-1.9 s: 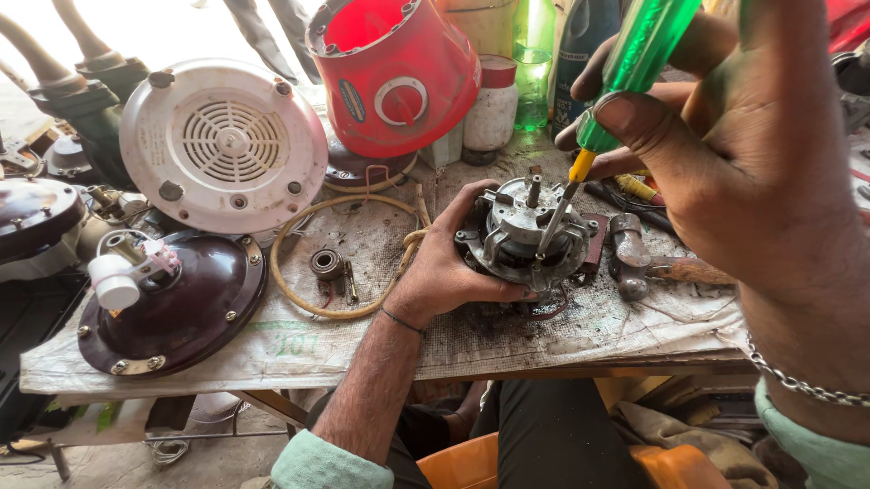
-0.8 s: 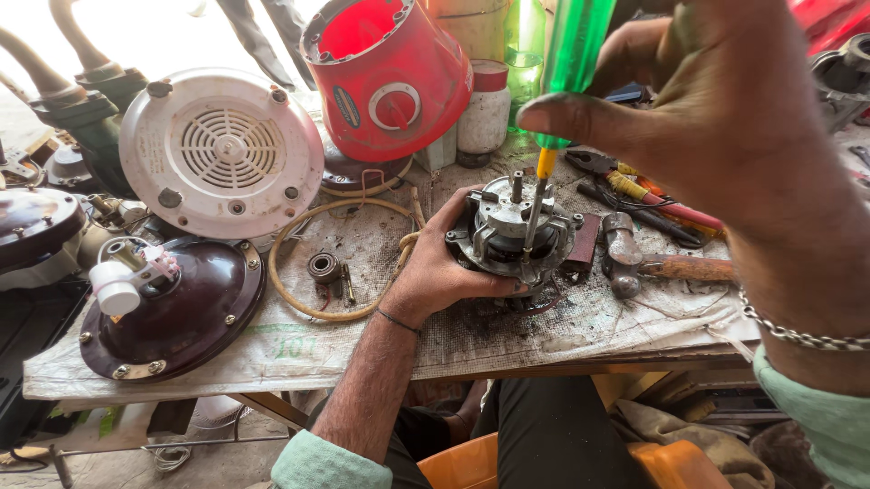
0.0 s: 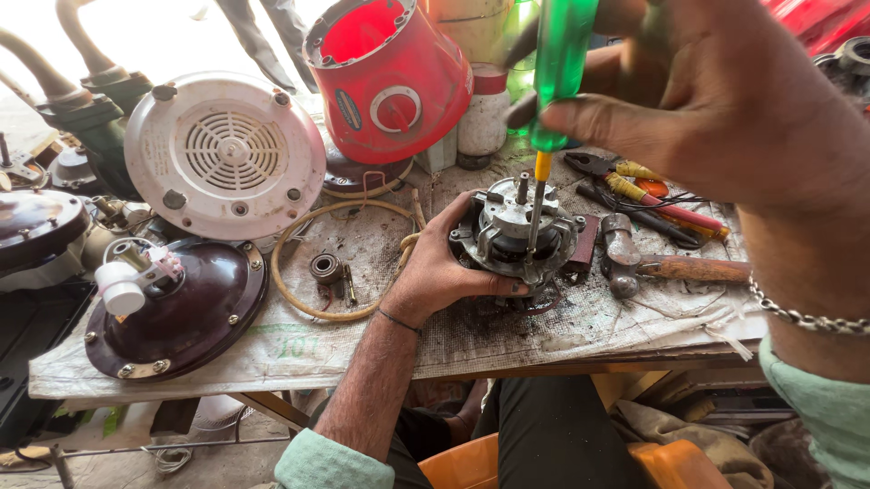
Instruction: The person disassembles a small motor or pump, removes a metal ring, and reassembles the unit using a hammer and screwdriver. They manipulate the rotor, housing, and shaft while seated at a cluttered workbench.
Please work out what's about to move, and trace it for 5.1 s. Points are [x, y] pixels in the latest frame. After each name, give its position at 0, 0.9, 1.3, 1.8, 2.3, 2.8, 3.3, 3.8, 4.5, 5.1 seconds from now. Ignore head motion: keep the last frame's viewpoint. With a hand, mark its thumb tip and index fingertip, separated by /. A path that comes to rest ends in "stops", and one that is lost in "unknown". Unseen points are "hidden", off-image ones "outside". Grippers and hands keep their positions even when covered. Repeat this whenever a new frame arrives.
green-handled screwdriver: [552, 106] [556, 106] [561, 100] [562, 102] [564, 106] [565, 102] [570, 101] [556, 101] stops
left hand: [531, 291]/[516, 189] [534, 286]/[514, 178] [531, 286]/[515, 179] [535, 288]/[519, 176] [537, 289]/[507, 163] [535, 296]/[521, 176] [540, 291]/[523, 171] [539, 288]/[518, 169] stops
right hand: [557, 122]/[545, 12] [573, 118]/outside [542, 105]/outside [544, 119]/outside [560, 115]/outside [570, 113]/outside [591, 106]/outside [544, 110]/outside [545, 110]/outside [545, 119]/outside

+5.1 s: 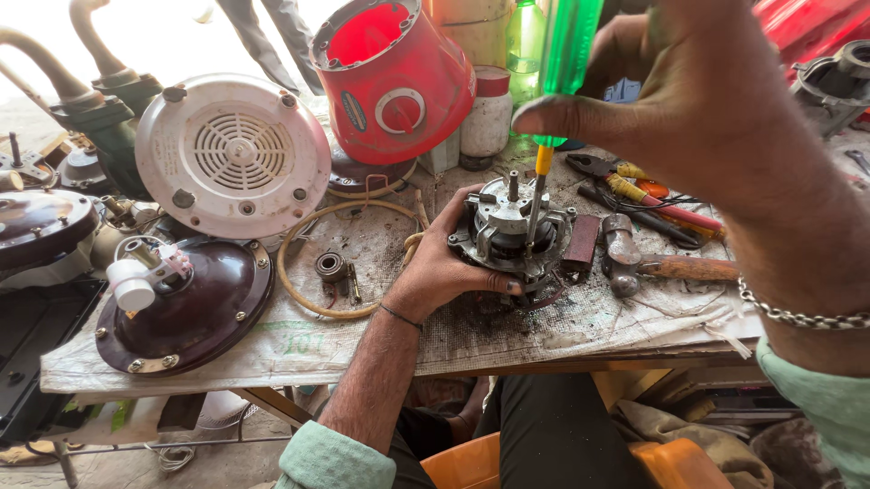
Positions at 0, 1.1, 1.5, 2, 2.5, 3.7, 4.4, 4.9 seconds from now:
small metal electric motor: [513, 232] [512, 233] [513, 232] [513, 232] [514, 234] [514, 235] [514, 236] [526, 251]
green-handled screwdriver: [556, 106] [549, 105] [552, 102] [545, 104] [554, 109] [555, 111] [557, 116] [579, 152]
left hand: [536, 290]/[513, 171] [535, 295]/[511, 172] [535, 291]/[510, 172] [534, 292]/[511, 173] [534, 291]/[511, 174] [535, 293]/[509, 174] [538, 297]/[514, 173] [533, 319]/[520, 188]
right hand: [542, 124]/outside [548, 133]/outside [550, 120]/outside [545, 127]/outside [518, 117]/outside [550, 128]/outside [537, 126]/outside [594, 173]/[594, 16]

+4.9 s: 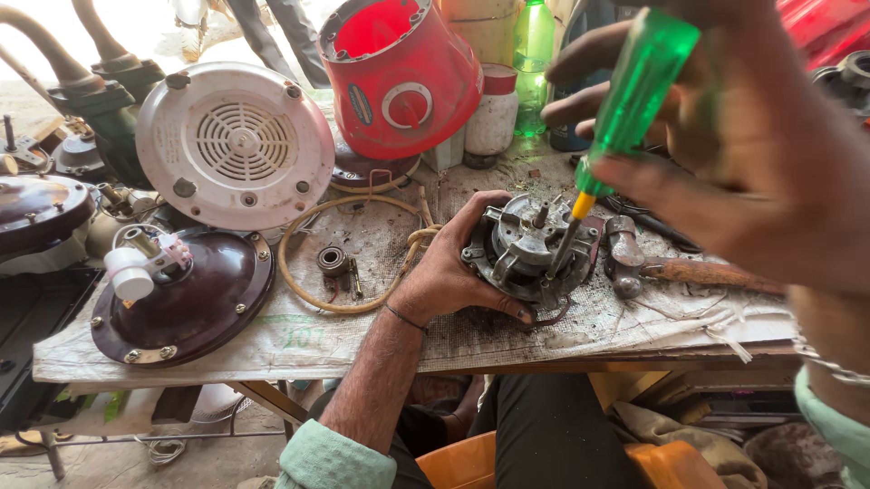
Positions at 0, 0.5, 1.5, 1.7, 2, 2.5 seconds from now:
small metal electric motor: [531, 250] [530, 249] [514, 272] [514, 276] [520, 269] [543, 245]
green-handled screwdriver: [608, 149] [618, 163] [635, 215] [654, 212] stops
left hand: [537, 319]/[528, 187] [524, 317]/[517, 197] [492, 329]/[516, 226] [494, 332]/[518, 224] [499, 324]/[517, 209] [528, 315]/[525, 211]
right hand: [610, 173]/[622, 10] [595, 189]/[631, 3] [613, 248]/[620, 207] [591, 319]/[574, 198] [550, 326]/[549, 209] [548, 299]/[566, 190]

